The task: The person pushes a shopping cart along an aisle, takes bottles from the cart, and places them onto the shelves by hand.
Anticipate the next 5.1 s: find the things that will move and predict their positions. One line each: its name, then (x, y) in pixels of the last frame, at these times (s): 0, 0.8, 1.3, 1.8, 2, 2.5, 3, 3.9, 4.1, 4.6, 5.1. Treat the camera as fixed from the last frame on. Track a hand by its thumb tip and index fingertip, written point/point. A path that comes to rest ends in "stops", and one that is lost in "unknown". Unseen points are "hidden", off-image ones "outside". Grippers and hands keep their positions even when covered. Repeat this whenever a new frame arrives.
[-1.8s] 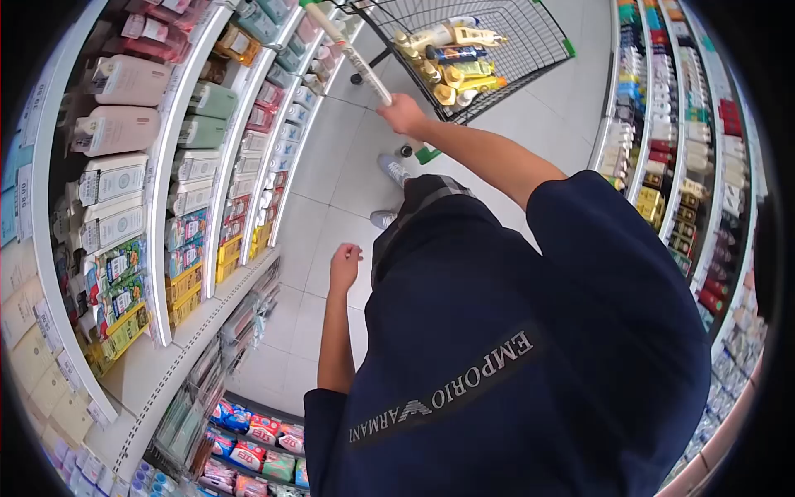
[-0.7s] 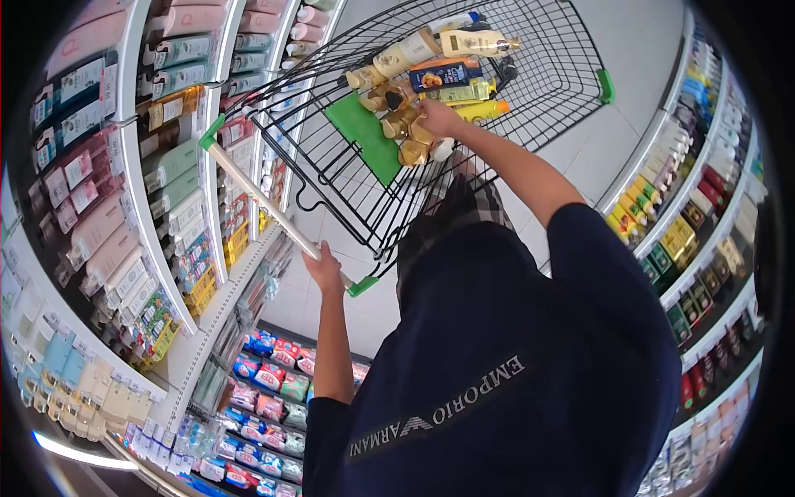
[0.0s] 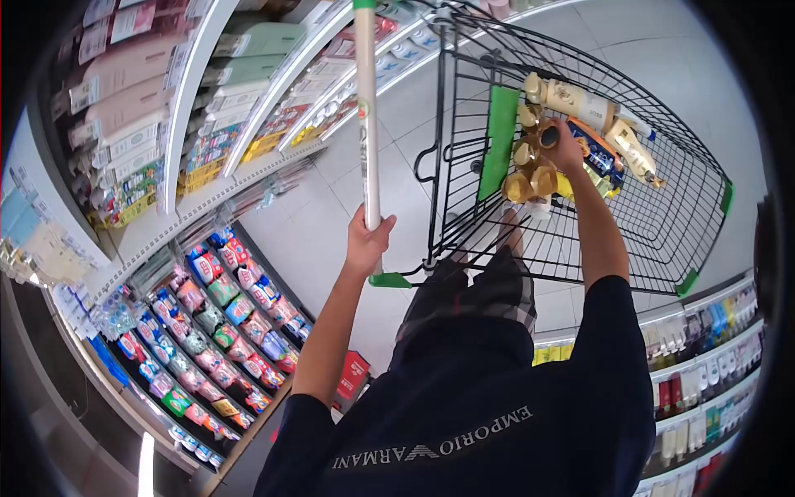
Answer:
wire shopping cart with green trim: (547, 174) (601, 137) (708, 118) (708, 118) (708, 118) (708, 118) (708, 118) (708, 118) (708, 118) (708, 118) (722, 151)
clear amber bottle with black pump: (550, 138) (551, 458) (308, 334) (268, 214) (270, 202) (254, 90) (269, 24) (280, 14) (280, 15) outside outside
left hand: (394, 217)/(383, 218) (482, 164)/(474, 152) (318, 206)/(433, 202) (283, 263)/(309, 216) (298, 236)/(314, 197) (302, 116)/(280, 86) (289, 36)/(271, 28) (297, 49)/(276, 41) (320, 86)/(309, 70) (348, 162)/(346, 145) (361, 161)/(368, 165)
right hand: (541, 147)/(552, 118) outside/(697, 326) (399, 451)/(272, 175) (276, 164)/(300, 125) (271, 175)/(284, 142) (269, 111)/(256, 71) (288, 25)/(268, 16) (265, 20)/(266, 4) (258, 12)/outside (283, 3)/outside (586, 80)/(597, 28)

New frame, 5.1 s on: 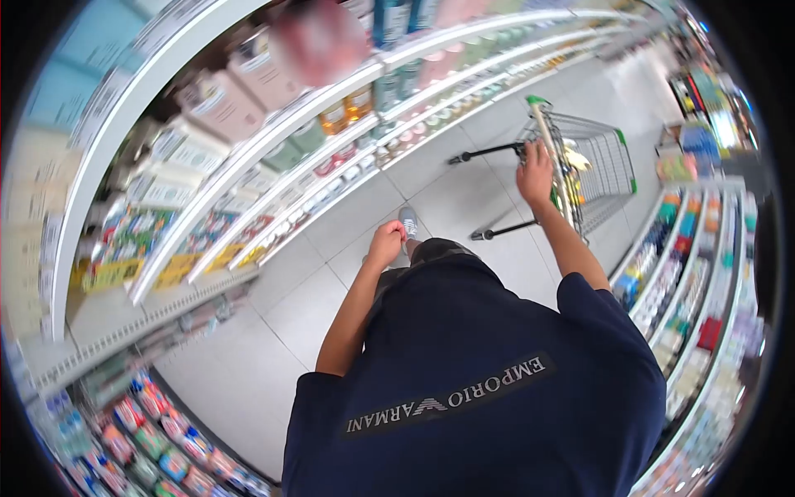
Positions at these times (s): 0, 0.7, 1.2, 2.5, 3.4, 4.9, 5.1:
wire shopping cart with green trim: (579, 168) (592, 170) (613, 174) (612, 179) (617, 173) (615, 189) (614, 188)
left hand: (398, 235)/(404, 237) (495, 225)/(493, 223) (558, 169)/(562, 154) (542, 183)/(535, 178) (552, 166)/(546, 164) (542, 182)/(534, 177) (544, 183)/(536, 178)
right hand: (520, 165)/(528, 141) (554, 216)/(551, 217) (563, 218)/(559, 221) (574, 265)/(573, 270) (587, 246)/(585, 251) (573, 265)/(570, 268) (573, 266)/(568, 268)

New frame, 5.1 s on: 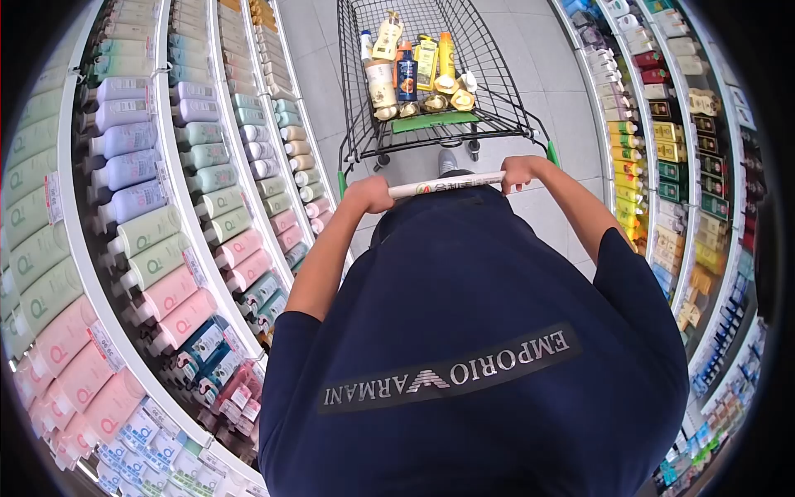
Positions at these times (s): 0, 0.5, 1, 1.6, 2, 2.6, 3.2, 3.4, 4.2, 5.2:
wire shopping cart with green trim: (425, 81) (431, 82) (439, 78) (433, 82) (420, 81) (399, 97) (305, 308) (305, 308) (404, 99) outside
tall yellow pump bottle: (446, 84) (446, 84) (446, 84) (446, 80) (439, 86) (436, 71) (381, 220) (356, 296) (340, 289) (420, 55)
left hand: (387, 201)/(380, 197) (396, 202)/(389, 199) (407, 212)/(398, 210) (421, 220)/(412, 214) (428, 219)/(420, 212) (421, 211)/(419, 201) (419, 214)/(329, 179) (417, 262)/(354, 201) (360, 267)/(352, 249) (428, 60)/(422, 58)
right hand: (507, 195)/(507, 190) (513, 191)/(511, 186) (472, 94)/(476, 96) (455, 95)/(443, 78) (452, 96)/(443, 81) (454, 67)/(449, 44) (429, 165)/(372, 103) (391, 259)/(315, 229) (430, 179)/(426, 161) (429, 76)/(434, 76)

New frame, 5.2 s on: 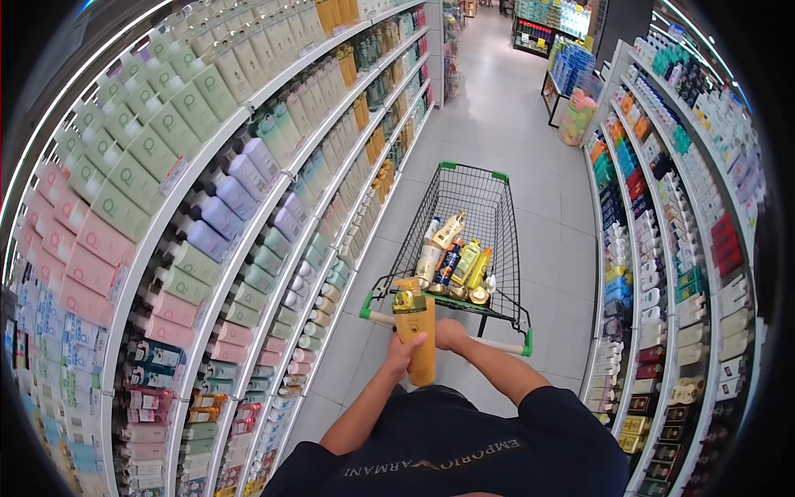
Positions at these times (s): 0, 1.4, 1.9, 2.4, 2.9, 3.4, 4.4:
wire shopping cart with green trim: (457, 248) (471, 134) (487, 114) (486, 100) (484, 92) (421, 57) (421, 57)
tall yellow pump bottle: (415, 333) (400, 154) (415, 99) (411, 96) (393, 82) (392, 81) (375, 96)
left hand: (423, 334)/(424, 329) (390, 148)/(409, 156) (399, 92)/(419, 97) (401, 89)/(412, 96) (405, 84)/(393, 83) (402, 81)/(388, 83) (388, 93)/(369, 98)
right hand: (432, 336)/(438, 336) (473, 184)/(477, 187) (477, 152)/(478, 156) (482, 130)/(486, 133) (491, 121)/(494, 125) (408, 78)/(397, 76) (380, 102)/(371, 94)

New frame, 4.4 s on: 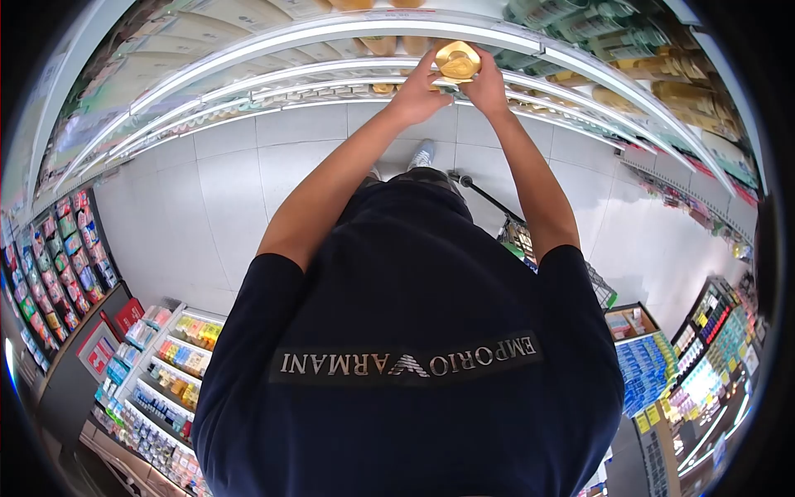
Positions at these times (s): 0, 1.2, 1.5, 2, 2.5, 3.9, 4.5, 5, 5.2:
tall yellow pump bottle: (456, 62) (456, 46) (452, 48) (453, 46) (462, 40) (459, 39) stops
left hand: (454, 99)/(433, 49) (431, 101)/(431, 82) (432, 111)/(435, 96) (426, 80)/(420, 51) (439, 79)/(443, 51) (431, 65)/(441, 35) (434, 60)/(439, 32) (435, 60)/(432, 29) (433, 64)/(431, 34)
right hand: (452, 77)/(471, 46) (452, 52)/(465, 33) (453, 47)/(467, 32) (451, 51)/(463, 31) (455, 49)/(469, 25) (458, 46)/(468, 32) (457, 46)/(468, 31) (455, 45)/(461, 29) (452, 45)/(460, 27)

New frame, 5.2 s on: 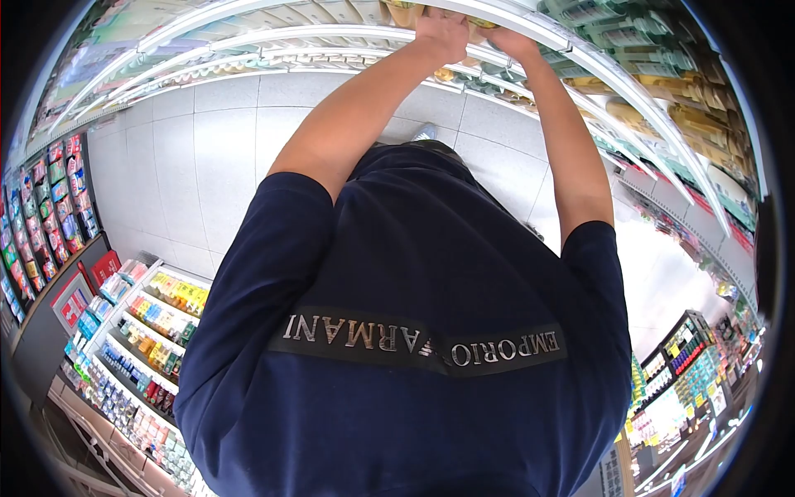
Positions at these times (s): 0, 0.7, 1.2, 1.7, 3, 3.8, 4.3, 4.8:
left hand: (455, 42)/(459, 14) (397, 140)/(401, 126) (394, 145)/(395, 135) (392, 145)/(392, 135) (478, 38)/(462, 16) (482, 31)/(464, 19) (475, 48)/(461, 23) (361, 144)/(357, 137)
right hand: (477, 29)/(487, 15) (479, 29)/(493, 20) (480, 29)/(493, 18) (476, 30)/(490, 14) (516, 42)/(527, 50) (509, 32)/(530, 26) (509, 61)/(524, 60) (453, 120)/(457, 114)

